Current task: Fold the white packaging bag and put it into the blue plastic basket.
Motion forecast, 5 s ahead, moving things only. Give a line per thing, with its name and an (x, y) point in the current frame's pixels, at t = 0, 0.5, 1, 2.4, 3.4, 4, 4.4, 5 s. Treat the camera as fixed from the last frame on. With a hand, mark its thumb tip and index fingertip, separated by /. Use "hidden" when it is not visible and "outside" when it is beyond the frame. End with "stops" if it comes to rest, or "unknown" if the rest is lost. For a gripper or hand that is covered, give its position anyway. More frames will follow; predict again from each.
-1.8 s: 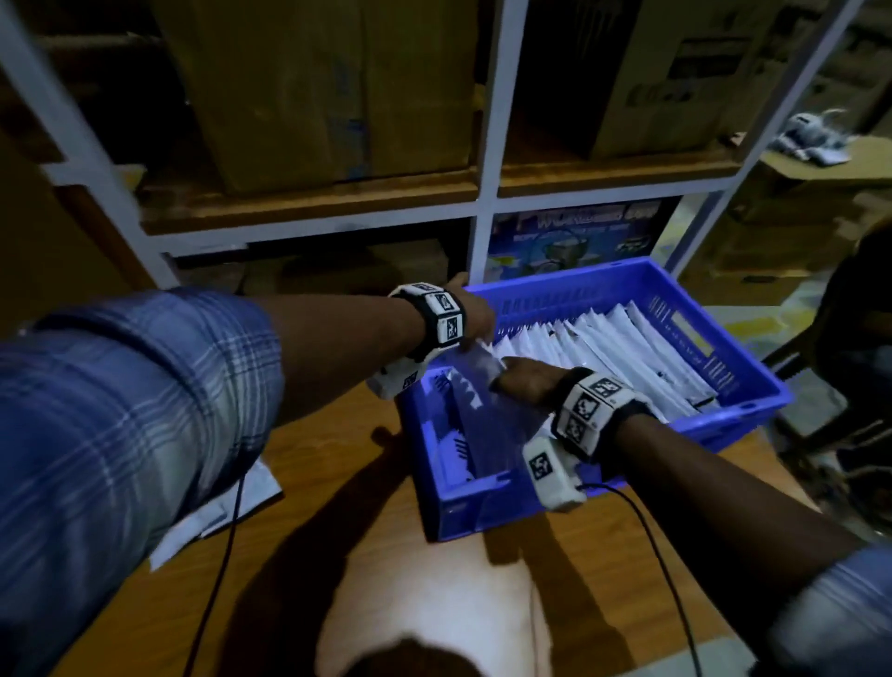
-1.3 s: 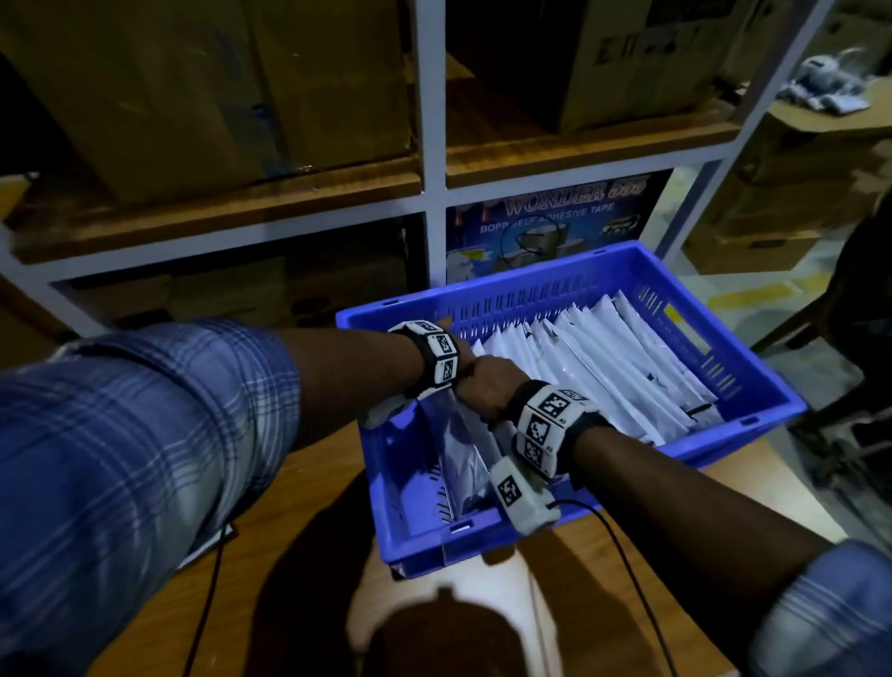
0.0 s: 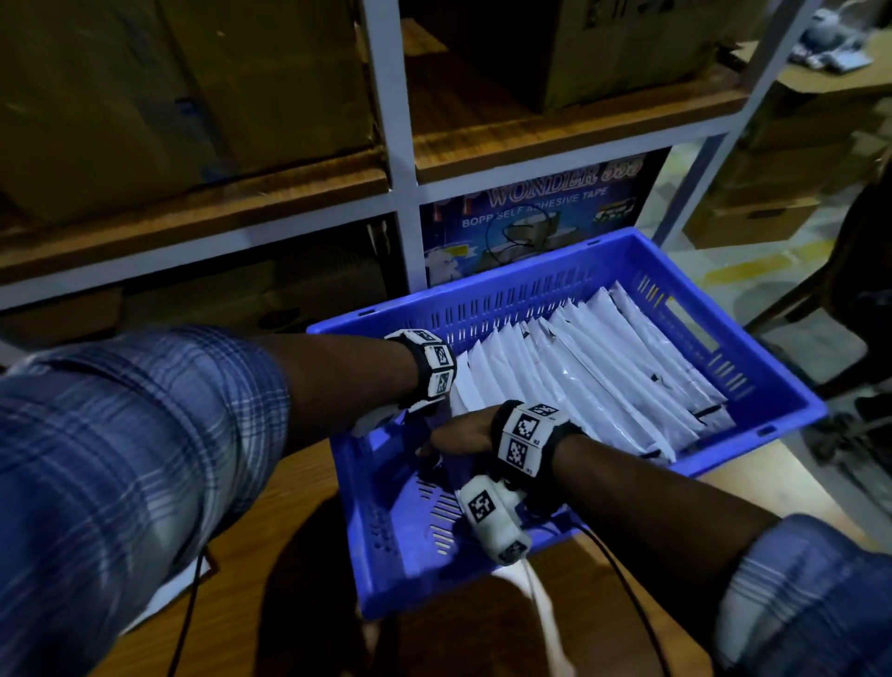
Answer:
white packaging bag: hidden (468, 403) (450, 472) (420, 475) stops
white packaging bag: hidden hidden hidden (58, 563) (112, 674) outside outside outside

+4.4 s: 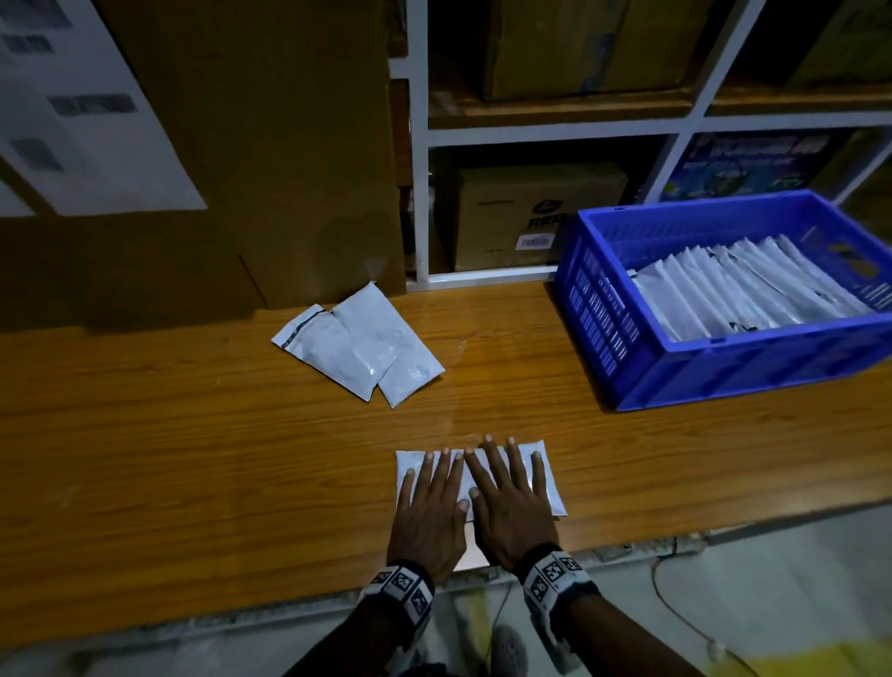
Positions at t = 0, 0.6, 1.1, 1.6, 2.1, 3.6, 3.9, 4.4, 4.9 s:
white packaging bag: (477, 483) (475, 479) (476, 478) (473, 477) (473, 479) (479, 446) (487, 475) stops
left hand: (460, 499)/(456, 456) (467, 487)/(460, 451) (465, 487)/(459, 453) (471, 493)/(462, 454) (465, 496)/(460, 457) (455, 478)/(462, 446) (479, 520)/(470, 456) (480, 482)/(469, 446) (475, 476)/(466, 440)
right hand: (479, 494)/(475, 453) (483, 484)/(475, 448) (478, 484)/(473, 447) (484, 488)/(474, 449) (484, 486)/(476, 448) (501, 447)/(500, 432) (499, 521)/(484, 452) (491, 480)/(484, 443) (492, 465)/(484, 429)

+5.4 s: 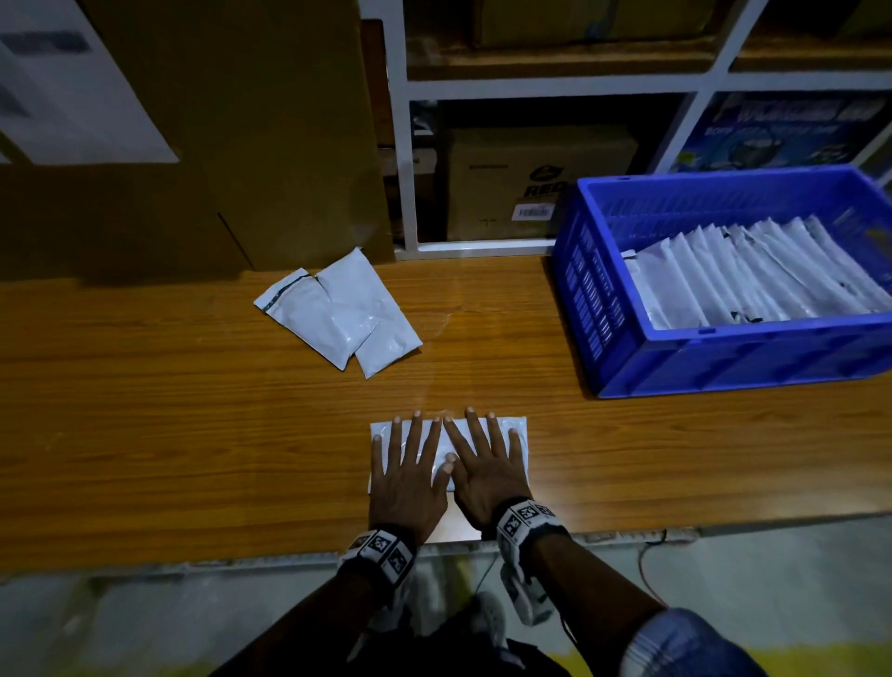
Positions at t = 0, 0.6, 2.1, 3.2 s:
left hand: (443, 462)/(435, 424) (442, 466)/(438, 427) (452, 476)/(447, 433) (456, 494)/(438, 433)

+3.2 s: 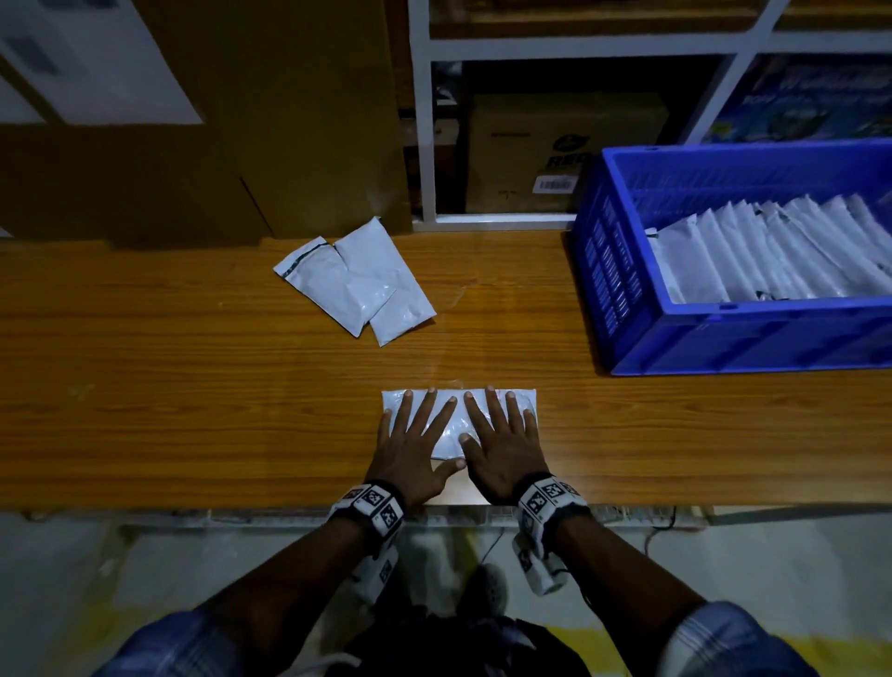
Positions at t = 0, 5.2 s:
white packaging bag: (459, 423) (689, 253)
right hand: (467, 436)/(472, 394) (670, 250)/(692, 243)

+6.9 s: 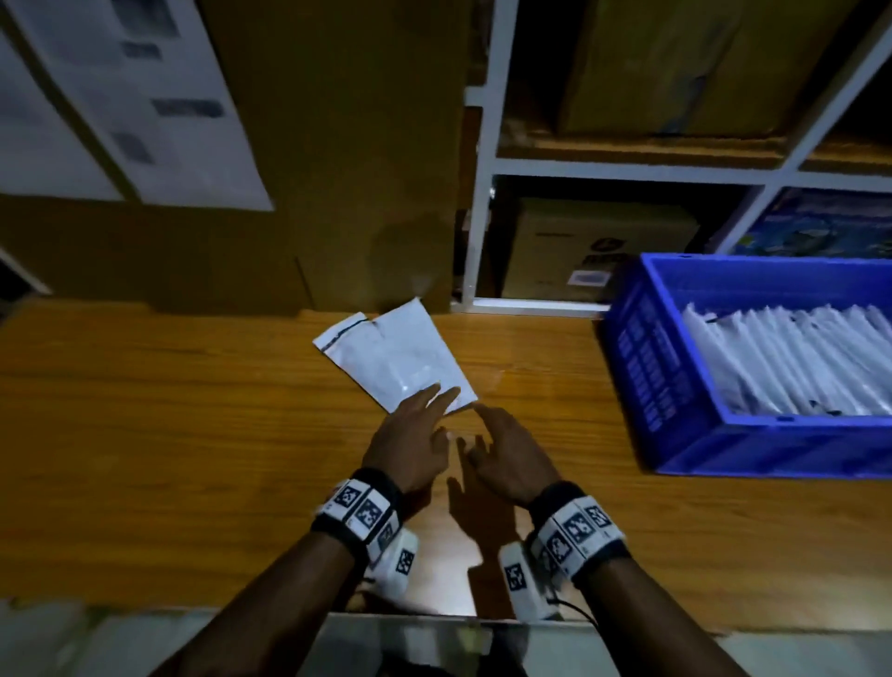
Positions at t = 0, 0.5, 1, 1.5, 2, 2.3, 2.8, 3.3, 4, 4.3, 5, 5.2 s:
white packaging bag: (422, 357) (418, 348) (468, 354) (499, 397) (470, 509) (467, 525) stops
left hand: (449, 436)/(460, 387) (417, 384)/(422, 341) (437, 381)/(454, 338) (478, 410)/(508, 374) (473, 532)/(482, 473) (466, 548)/(465, 504) (465, 545)/(467, 497) (469, 533)/(469, 489) (461, 528)/(462, 489) (458, 534)/(456, 486) (465, 543)/(456, 493) (467, 538)/(461, 491)
right hand: (467, 444)/(477, 399) (411, 410)/(435, 361) (483, 402)/(482, 358) (527, 440)/(524, 397) (509, 560)/(494, 487) (483, 558)/(487, 507) (486, 538)/(487, 492) stops

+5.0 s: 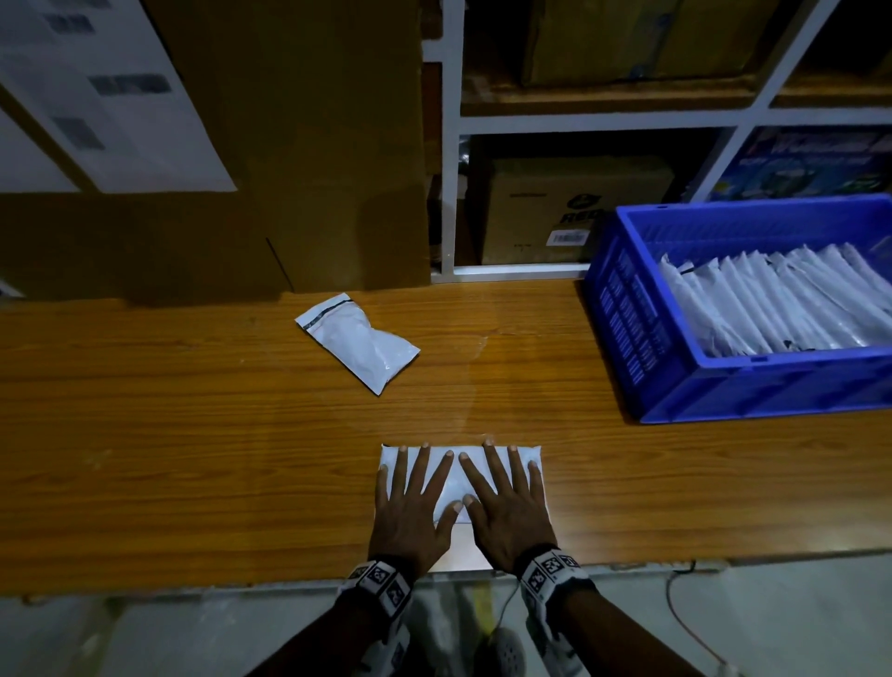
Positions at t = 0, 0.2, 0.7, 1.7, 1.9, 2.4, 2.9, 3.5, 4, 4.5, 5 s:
white packaging bag: (461, 483) (461, 482) (461, 483) (484, 487) stops
left hand: (455, 503)/(443, 457) (456, 498)/(448, 455) (452, 497)/(444, 451) (479, 523)/(472, 459) (484, 494)/(474, 449) (475, 490)/(469, 454) (480, 498)/(476, 456) (483, 503)/(475, 468) (480, 504)/(473, 465) (479, 501)/(471, 461) (490, 524)/(476, 463)
right hand: (472, 496)/(469, 454) (472, 494)/(469, 453) (489, 498)/(479, 437) (492, 505)/(498, 458) (497, 501)/(498, 461) (494, 491)/(492, 451) (489, 498)/(488, 460) (502, 499)/(501, 460) stops

